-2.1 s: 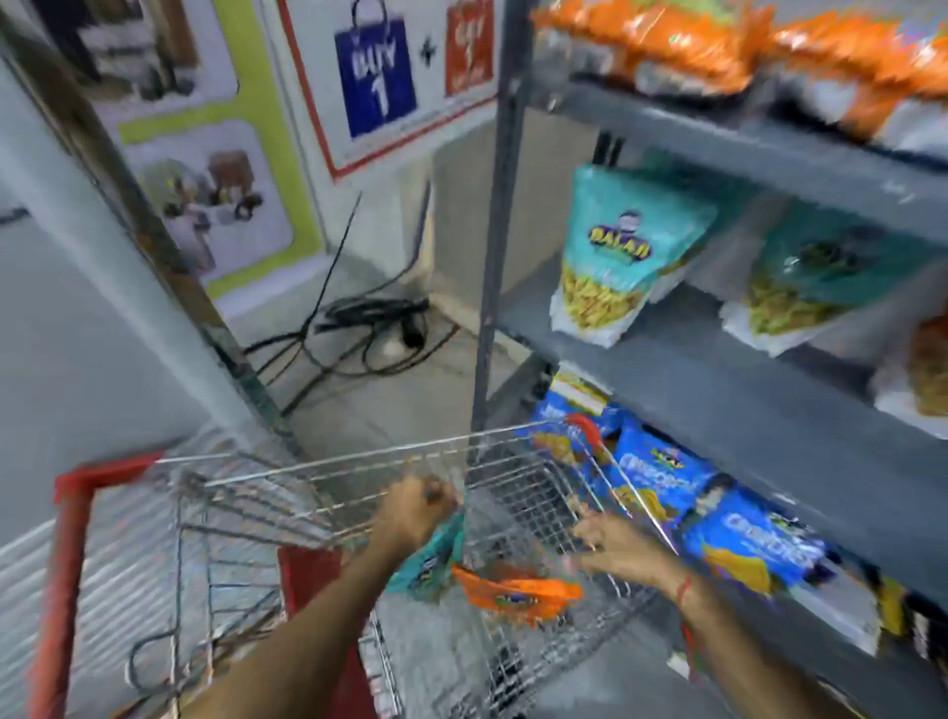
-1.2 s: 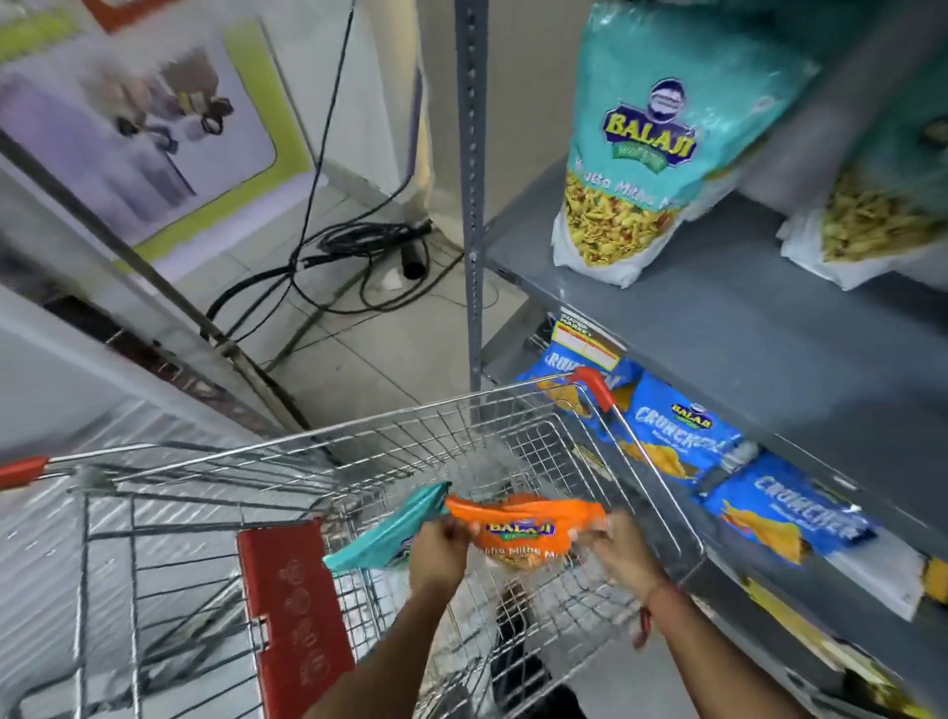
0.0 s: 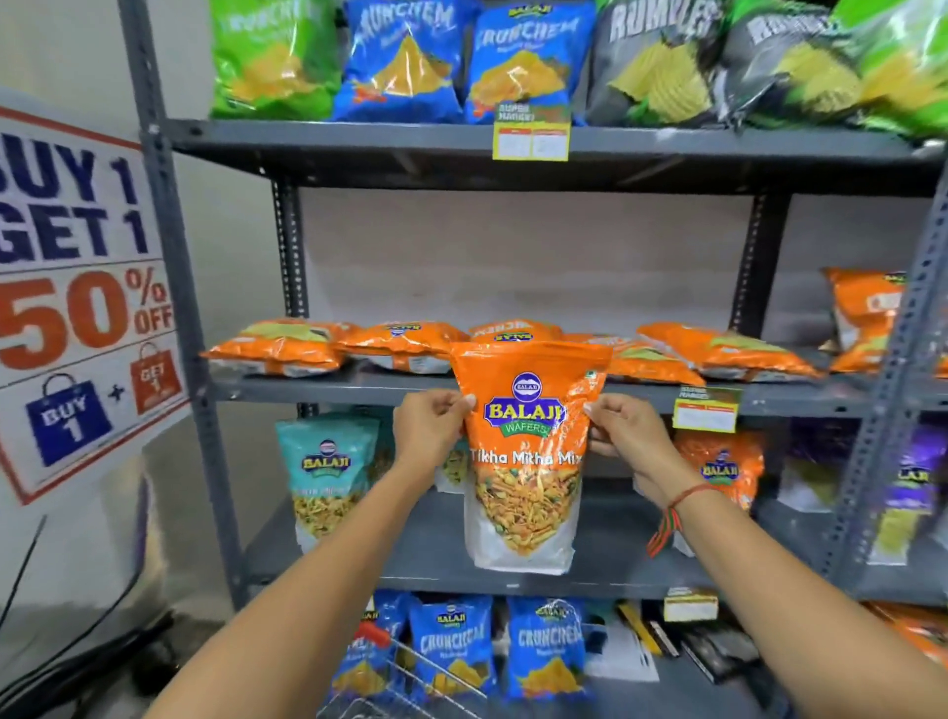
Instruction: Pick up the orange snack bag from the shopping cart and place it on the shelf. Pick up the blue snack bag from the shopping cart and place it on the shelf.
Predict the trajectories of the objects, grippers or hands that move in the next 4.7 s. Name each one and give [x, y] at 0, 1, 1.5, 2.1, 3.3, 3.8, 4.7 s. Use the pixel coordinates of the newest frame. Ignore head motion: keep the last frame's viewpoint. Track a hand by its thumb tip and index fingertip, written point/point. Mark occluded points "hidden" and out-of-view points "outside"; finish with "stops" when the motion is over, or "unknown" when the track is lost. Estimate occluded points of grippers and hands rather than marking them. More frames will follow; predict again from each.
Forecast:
orange Balaji Tikha Mitha Mix pouch: [526, 452] [579, 503] [572, 491] hidden [587, 501] stops
teal Balaji Khatta Mitha Mix pouch: outside outside outside outside [285, 711] [425, 455] [456, 481]
left hand: [472, 394]/[474, 405] [556, 458]/[555, 478] [490, 456]/[479, 454] outside outside [359, 414]/[356, 424] [410, 451]/[408, 456]
right hand: [585, 405]/[584, 419] [622, 466]/[618, 475] [571, 437]/[585, 433] outside [335, 672]/[344, 682] [472, 410]/[487, 432] [491, 449]/[497, 459]

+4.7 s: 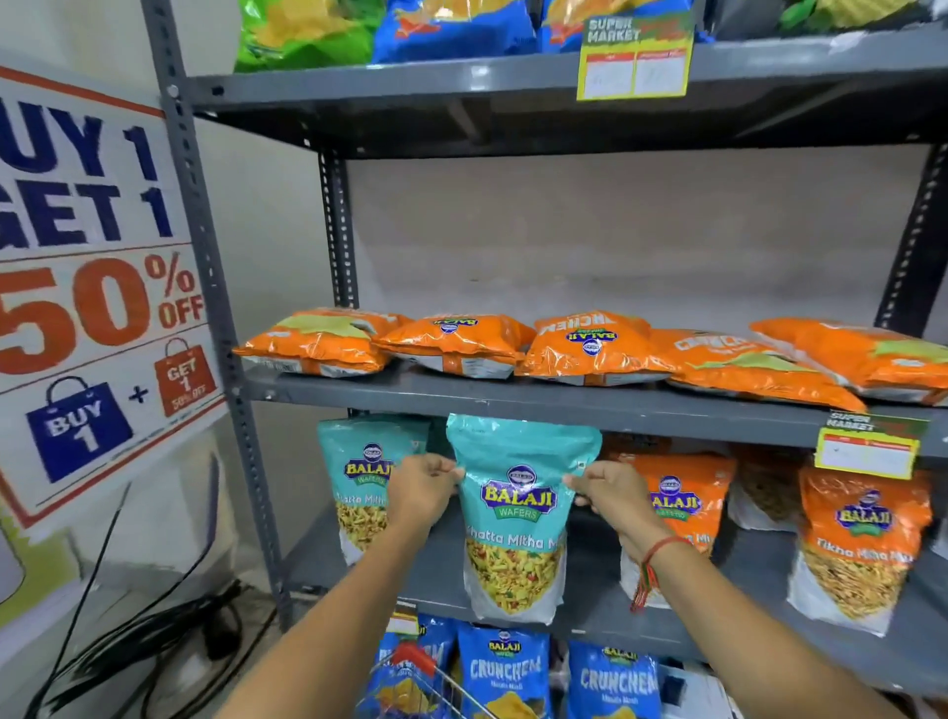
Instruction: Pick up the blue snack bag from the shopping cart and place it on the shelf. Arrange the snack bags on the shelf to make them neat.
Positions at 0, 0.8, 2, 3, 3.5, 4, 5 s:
orange Balaji Tikha Mitha Mix pouch: [674, 519] [674, 519] [674, 519] [655, 531] [656, 521] stops
orange Balaji Tikha Mitha Mix pouch: [859, 544] [859, 544] [859, 544] [859, 544] [859, 544] [853, 554] [836, 549]
left hand: [463, 473]/[460, 480] [479, 468]/[479, 470] [527, 565]/[517, 549] [640, 572]/[631, 558] [685, 599]/[682, 592] [821, 606]/[783, 569] [645, 573]/[630, 545]
right hand: [563, 478]/[570, 492] [558, 475]/[558, 478] [577, 600]/[598, 567] [679, 593]/[683, 567] [762, 616]/[777, 597] [874, 626]/[901, 599] [735, 593]/[772, 591]

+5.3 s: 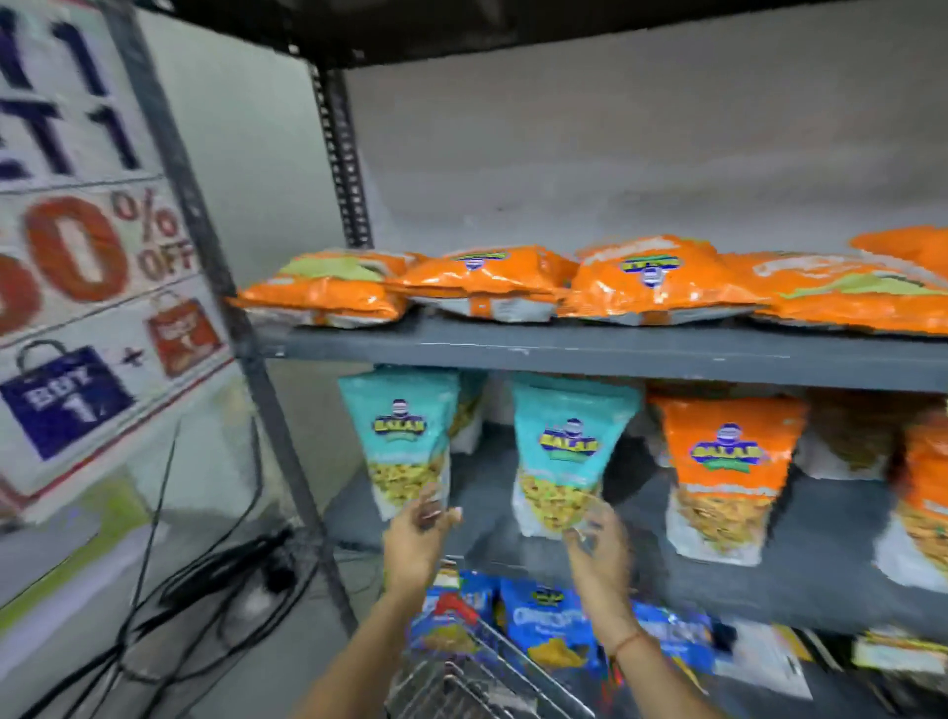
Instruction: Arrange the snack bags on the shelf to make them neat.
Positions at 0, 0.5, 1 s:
left hand: [457, 515]/[441, 494] [398, 511]/[373, 489] [395, 505]/[388, 482]
right hand: [563, 533]/[582, 502] [429, 517]/[440, 476] [415, 515]/[430, 484]

